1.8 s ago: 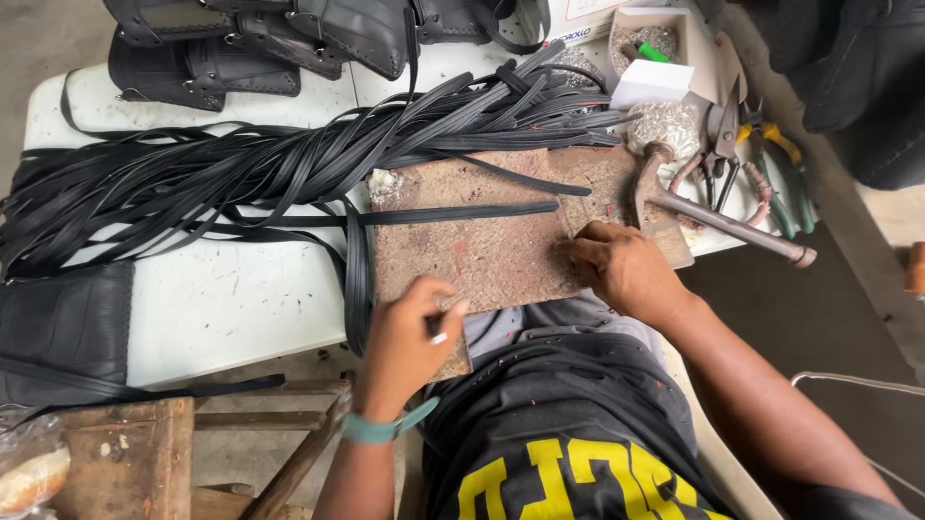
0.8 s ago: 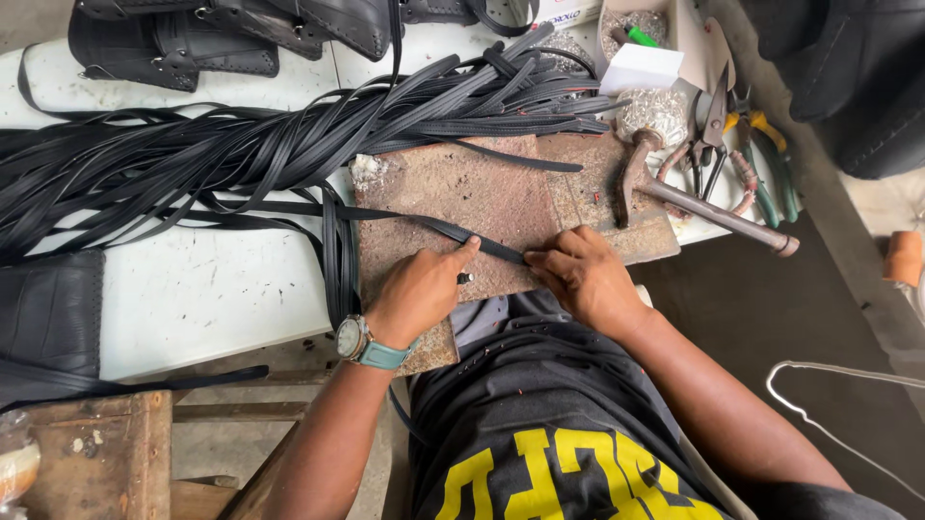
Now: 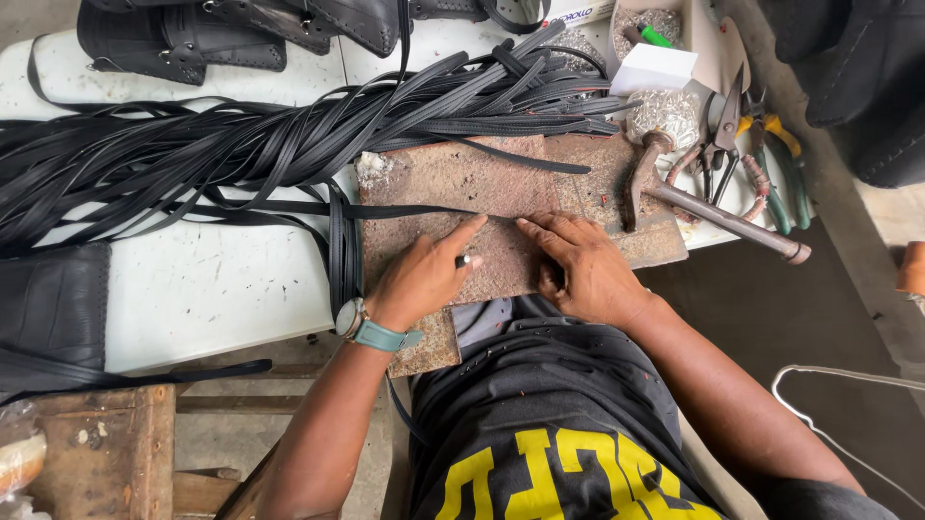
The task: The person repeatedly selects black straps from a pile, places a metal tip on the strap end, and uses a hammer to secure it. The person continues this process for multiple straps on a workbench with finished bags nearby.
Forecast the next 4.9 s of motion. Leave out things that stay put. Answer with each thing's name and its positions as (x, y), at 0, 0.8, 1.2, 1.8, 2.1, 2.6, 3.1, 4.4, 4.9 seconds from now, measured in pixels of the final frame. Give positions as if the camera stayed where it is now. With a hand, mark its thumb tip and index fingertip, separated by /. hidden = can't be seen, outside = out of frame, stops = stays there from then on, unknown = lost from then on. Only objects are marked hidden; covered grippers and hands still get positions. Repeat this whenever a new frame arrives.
small metal punch: (462, 260) (430, 282) (430, 276) (463, 256) (477, 252) (479, 249) (463, 230) (480, 239) (490, 241)
black strap: (426, 209) (393, 241) (385, 244) (420, 221) (417, 214) (418, 215) (402, 213) (413, 212) (413, 211)
left hand: (476, 264)/(480, 215) (449, 258)/(445, 242) (444, 278)/(449, 259) (474, 259)/(463, 255) (482, 254)/(478, 238) (497, 263)/(493, 268) (489, 248)/(485, 252) (500, 256)/(484, 238) (511, 255)/(491, 236)
right hand: (550, 272)/(522, 219) (515, 338)/(519, 298) (528, 315)/(514, 275) (546, 276)/(527, 252) (525, 282)/(516, 267) (528, 316)/(518, 275) (526, 316)/(508, 276) (561, 308)/(526, 269) (662, 195)/(674, 174)

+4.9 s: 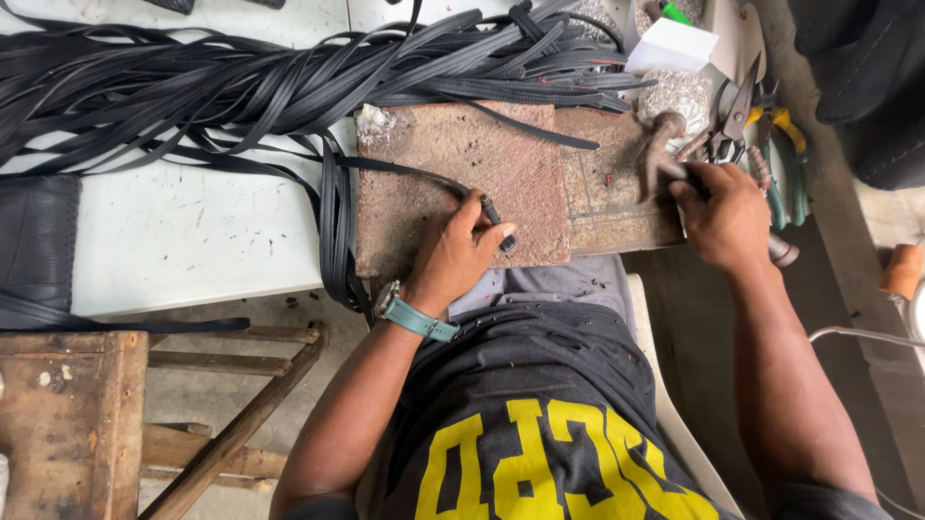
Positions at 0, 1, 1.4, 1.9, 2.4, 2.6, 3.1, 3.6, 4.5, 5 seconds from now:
metal hammer: (701, 188) (635, 141) (692, 169) (704, 196) stops
small metal punch: (490, 211) (502, 220) (353, 188) (225, 300) (277, 282) (455, 281) (502, 243) (502, 256) (479, 213) (489, 262)
black strap: (415, 172) (417, 171) (372, 168) (295, 316) hidden hidden hidden hidden hidden hidden
black strap: (529, 130) (529, 130) (529, 130) (518, 126) (482, 150) (480, 157) (491, 157) (468, 168) (463, 162) (469, 166)
left hand: (510, 227)/(491, 207) (514, 226)/(504, 214) (361, 201)/(367, 187) (259, 290)/(248, 297) (306, 272)/(301, 263) (477, 264)/(474, 242) (511, 219)/(506, 214) (515, 255)/(512, 241) (492, 218)/(484, 219) (495, 260)/(484, 265)
right hand: (666, 181)/(679, 161) (641, 199)/(647, 185) (674, 182)/(676, 147) (565, 176)/(565, 134) (536, 209)/(524, 191) (540, 227)/(533, 198) (540, 240)/(544, 214) (526, 264)/(541, 198) (529, 277)/(519, 239) (518, 280)/(514, 241)

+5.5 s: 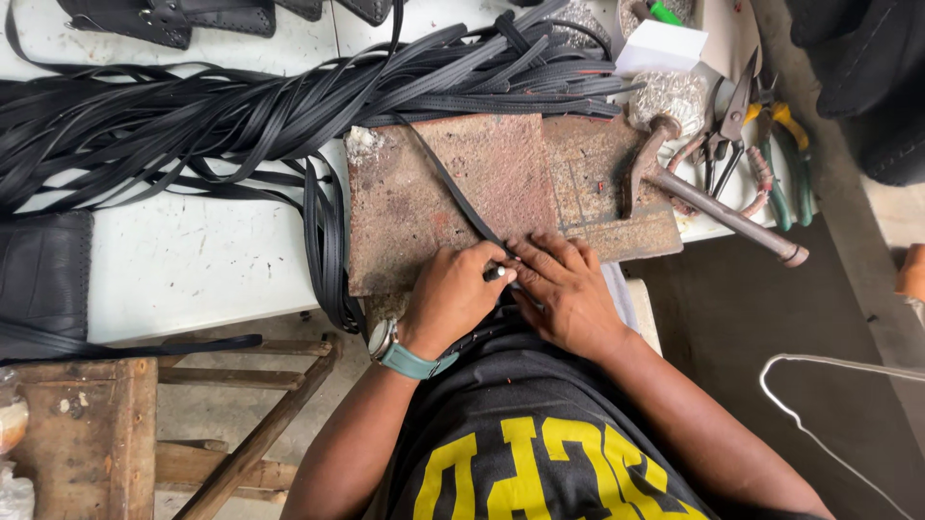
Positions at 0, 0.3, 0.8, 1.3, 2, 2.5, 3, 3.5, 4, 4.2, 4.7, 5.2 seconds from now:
metal hammer: (705, 202) (705, 202) (705, 202) (705, 202) (705, 202) (705, 202) (705, 202) (705, 202) (717, 155) (856, 74) (900, 125) (738, 163)
small metal punch: (494, 272) (485, 274) (481, 264) (477, 238) (430, 196) (445, 202) (465, 215) (473, 207) (478, 211) (487, 210) (484, 214) (378, 178)
black strap: (451, 188) (439, 188) (454, 182) (447, 170) (449, 174) (453, 177) (450, 167) (450, 160) (448, 158) (450, 158) (451, 158) (413, 151)
left hand: (513, 269)/(503, 257) (505, 272)/(491, 266) (495, 276)/(489, 252) (484, 242)/(479, 237) (464, 215)/(454, 207) (467, 220)/(452, 207) (482, 226)/(464, 212) (482, 228)/(476, 214) (488, 224)/(479, 223) (489, 221)/(479, 224) (488, 229)/(480, 214) (400, 167)/(411, 163)
right hand: (516, 295)/(508, 260) (513, 293)/(506, 267) (519, 290)/(502, 254) (516, 287)/(500, 250) (510, 295)/(484, 243) (512, 296)/(489, 246) (515, 298)/(489, 244) (537, 280)/(512, 251) (687, 154)/(700, 144) (834, 72)/(834, 78) (863, 93)/(904, 42) (719, 163)/(730, 125)

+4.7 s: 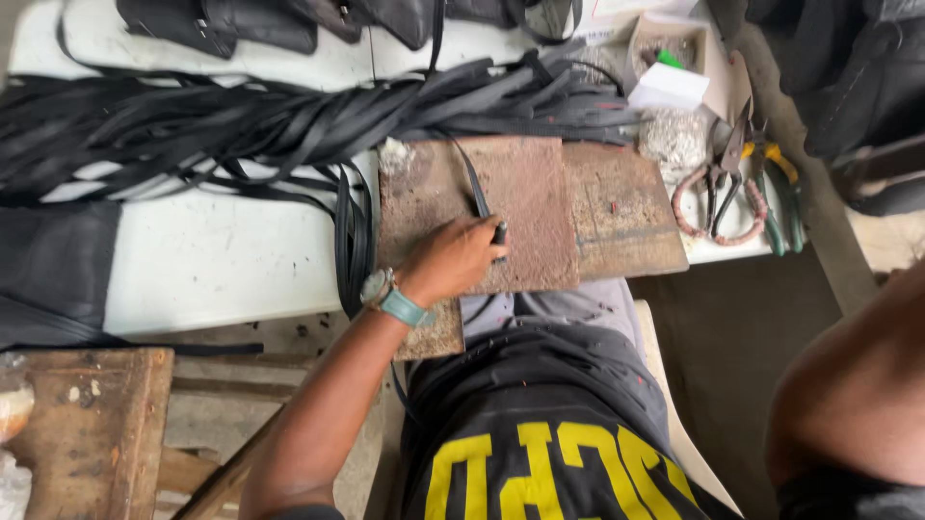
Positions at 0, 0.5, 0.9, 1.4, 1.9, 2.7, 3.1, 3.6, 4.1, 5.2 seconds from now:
metal hammer: (882, 166) (735, 199) (722, 227) stops
small metal punch: (499, 234) (408, 192) (394, 205) (256, 319) (265, 310) (484, 251) (500, 277) (513, 243) (491, 244) (491, 232)
black strap: (474, 179) (449, 167) (438, 172) (343, 255) (388, 199) stops
black strap: hidden hidden hidden (525, 129) (492, 182) (438, 180) (452, 192) (442, 179) (448, 185) (442, 179)
left hand: (502, 248)/(494, 234) (429, 183)/(440, 180) (399, 197)/(410, 189) (285, 311)/(277, 310) (292, 307)/(290, 308) (500, 240)/(492, 231) (520, 275)/(507, 268) (520, 251)/(511, 253) (499, 260)/(494, 265) (512, 249)/(502, 243)
right hand: (849, 140)/(881, 100) (717, 199)/(727, 165) (693, 225)/(694, 190) (542, 130)/(539, 109) (521, 212)/(515, 199) (526, 264)/(504, 240) (514, 274)/(521, 240) (514, 262)/(519, 220) (526, 315)/(524, 265) (547, 312)/(522, 269)

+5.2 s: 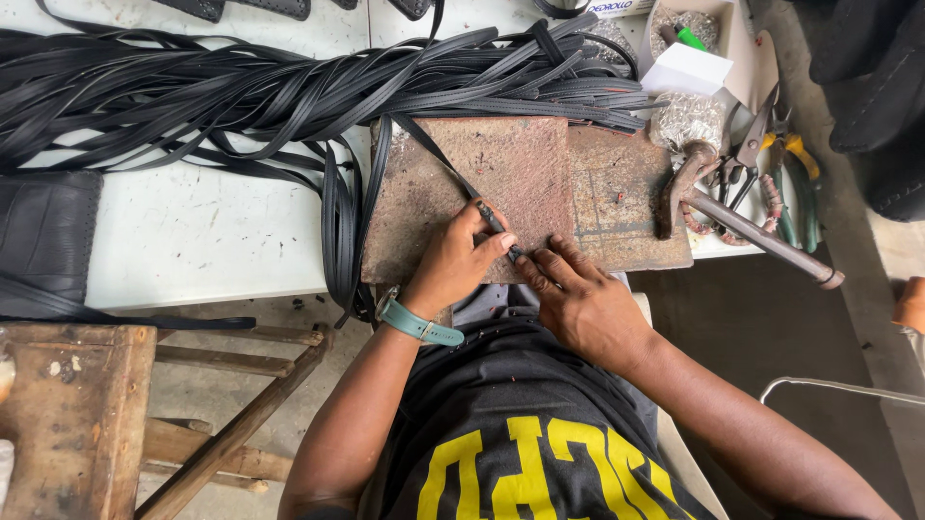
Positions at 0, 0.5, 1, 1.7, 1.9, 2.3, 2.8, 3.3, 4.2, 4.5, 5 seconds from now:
metal hammer: (737, 222) (737, 222) (737, 222) (779, 161) (924, 128) outside (744, 195) (720, 202) (720, 218) stops
small metal punch: (490, 218) (481, 212) (488, 227) (517, 224) (522, 231) (520, 229) (396, 178) (281, 260) (246, 283) (410, 269) (496, 261)
black strap: (441, 159) (438, 158) (446, 167) (450, 167) (449, 168) (452, 166) (434, 154) (364, 198) stops
black strap: hidden hidden hidden hidden hidden hidden hidden hidden (437, 169) (433, 187) (418, 192)
left hand: (511, 237)/(501, 229) (503, 225)/(498, 220) (512, 244)/(502, 235) (528, 244)/(513, 240) (527, 247)/(518, 234) (526, 243)/(515, 235) (410, 168)/(418, 169) (307, 259)/(319, 255) (279, 282)/(279, 289) (430, 265)/(430, 264) (514, 230)/(498, 237)
right hand: (544, 304)/(521, 258) (543, 308)/(520, 258) (610, 269)/(601, 225) (744, 177)/(760, 172) (770, 129)/(790, 108) (882, 132)/outside (722, 200)/(736, 163) (686, 206)/(694, 167) (537, 202)/(518, 180) (534, 236)/(515, 204) (533, 221)/(518, 214)

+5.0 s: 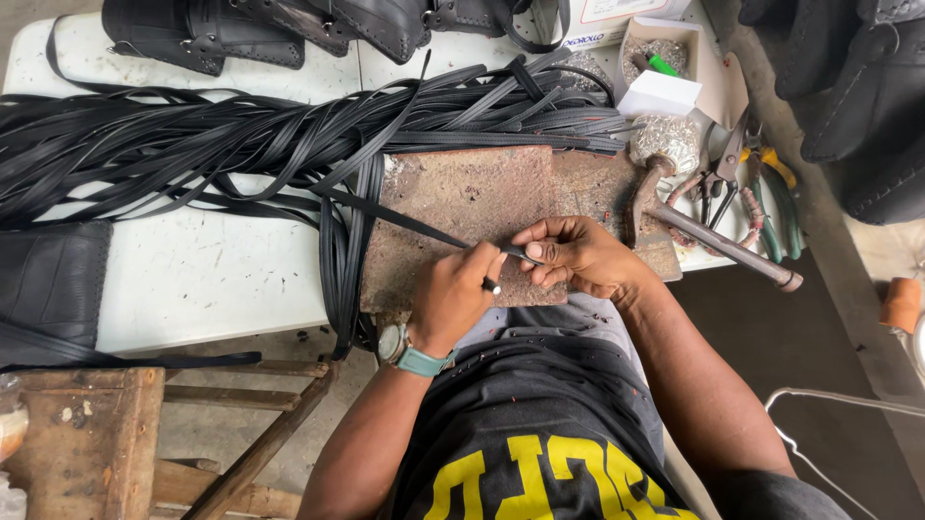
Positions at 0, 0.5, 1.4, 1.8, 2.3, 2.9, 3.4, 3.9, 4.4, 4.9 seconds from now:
metal hammer: (704, 234) (704, 234) (704, 234) (704, 234) (704, 234) (702, 235) (704, 234) (608, 208) (608, 234) (696, 225)
small metal punch: (490, 286) (486, 294) (488, 252) (440, 239) (479, 242) (502, 244) (496, 241) (505, 251) (507, 250) (385, 209)
black strap: (412, 224) (424, 220) (407, 214) (417, 217) (408, 213) (412, 214) (415, 212) (413, 209) (409, 205) (407, 220)
left hand: (505, 255)/(490, 263) (505, 293)/(497, 289) (494, 267)/(492, 275) (457, 259)/(454, 255) (499, 256)/(495, 249) (515, 260)/(504, 247) (513, 258)/(499, 255) (524, 260)/(503, 259) (520, 263)/(514, 252) (383, 202)/(385, 199)
right hand: (523, 245)/(509, 239) (528, 285)/(515, 270) (531, 313)/(514, 273) (533, 312)/(517, 271) (536, 316)/(516, 270) (672, 235)/(681, 201) (663, 216)/(673, 189) (604, 246)/(608, 244) (615, 246)/(613, 234) (668, 218)/(668, 180)

